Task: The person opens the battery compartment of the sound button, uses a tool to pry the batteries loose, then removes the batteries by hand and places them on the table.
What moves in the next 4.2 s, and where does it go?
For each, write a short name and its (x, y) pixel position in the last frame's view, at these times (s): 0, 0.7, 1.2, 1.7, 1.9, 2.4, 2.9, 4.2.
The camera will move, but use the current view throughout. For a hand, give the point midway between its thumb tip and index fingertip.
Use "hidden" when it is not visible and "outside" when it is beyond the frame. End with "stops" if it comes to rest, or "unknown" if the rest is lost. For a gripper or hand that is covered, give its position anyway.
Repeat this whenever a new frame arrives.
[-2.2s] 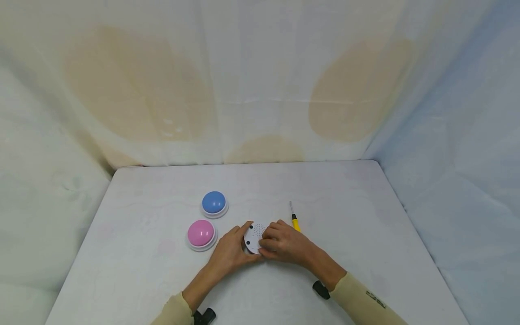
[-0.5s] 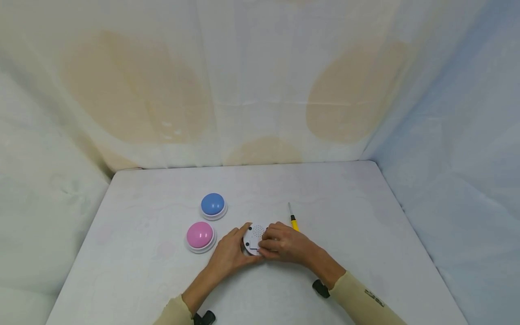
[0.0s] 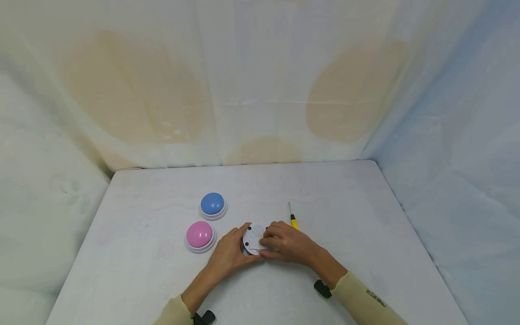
white battery cover: (256, 245) (258, 245) (258, 245) (258, 243) (258, 241) (261, 233) (270, 222) (277, 219)
right hand: (264, 251) (268, 250) (269, 250) (269, 248) (269, 247) (272, 239) (281, 224) (286, 217)

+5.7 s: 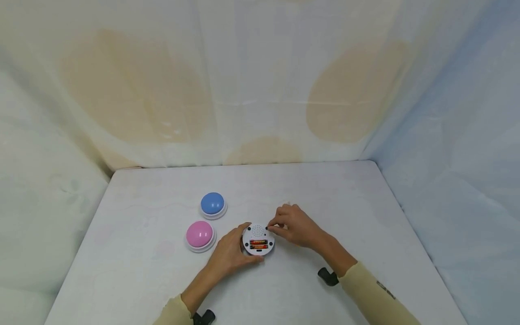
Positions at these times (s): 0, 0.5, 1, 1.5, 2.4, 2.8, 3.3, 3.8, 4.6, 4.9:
yellow-handled screwdriver: (290, 216) (290, 216) (290, 216) (293, 227) (296, 227) (299, 226) (299, 220) (292, 223) (289, 230) (287, 229)
right hand: (273, 232) (276, 235) (289, 232) (299, 235) (303, 236) (307, 233) (309, 228) (308, 228) (303, 233) (300, 233)

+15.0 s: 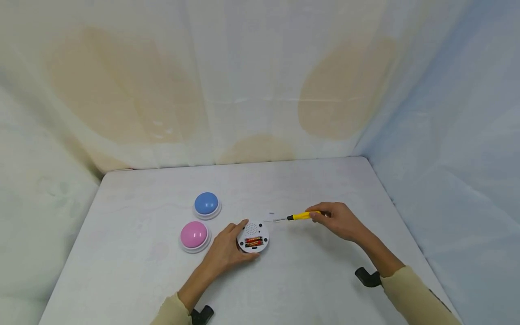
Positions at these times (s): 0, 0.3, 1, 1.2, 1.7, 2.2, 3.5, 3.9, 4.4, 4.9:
right hand: (312, 215) (319, 213) (318, 228) (318, 228) (317, 229) (309, 222) (265, 241) (266, 244) stops

